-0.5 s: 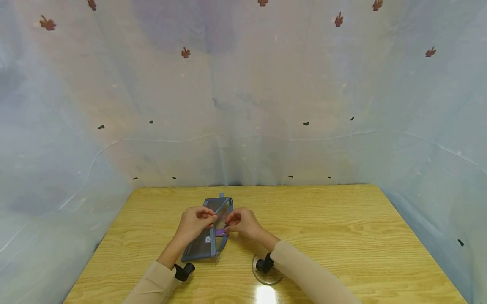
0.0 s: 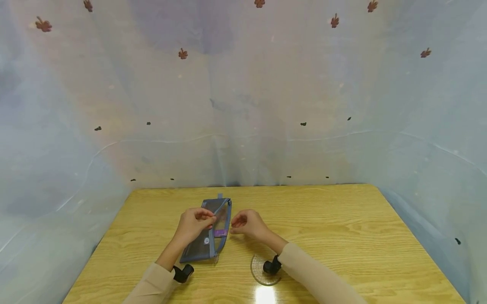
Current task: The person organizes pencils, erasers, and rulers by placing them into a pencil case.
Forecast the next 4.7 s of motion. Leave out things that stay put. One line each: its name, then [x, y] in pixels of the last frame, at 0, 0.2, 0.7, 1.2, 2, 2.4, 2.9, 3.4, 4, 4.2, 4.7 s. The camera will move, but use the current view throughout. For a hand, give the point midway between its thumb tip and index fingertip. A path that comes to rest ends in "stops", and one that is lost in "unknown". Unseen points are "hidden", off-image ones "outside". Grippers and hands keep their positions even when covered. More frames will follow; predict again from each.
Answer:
right hand: [227, 229] [231, 231] [241, 238] [250, 244] [258, 262] [259, 267] [261, 271] [260, 277] stops

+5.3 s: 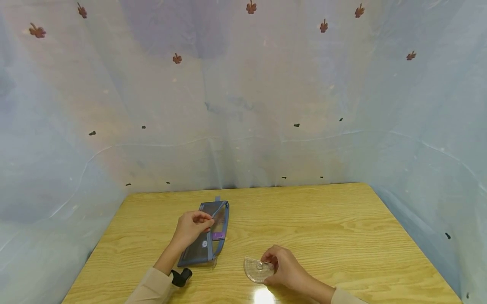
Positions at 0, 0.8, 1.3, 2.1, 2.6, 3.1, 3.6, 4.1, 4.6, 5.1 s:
clear plastic protractor: [257, 269] [259, 268] [259, 265] [252, 252] [244, 244] [241, 241] [238, 238] [231, 235] [223, 233] [219, 232]
right hand: [259, 275] [265, 266] [266, 260] [260, 249] [253, 242] [249, 238] [246, 236] [240, 232] [234, 230] [226, 230]

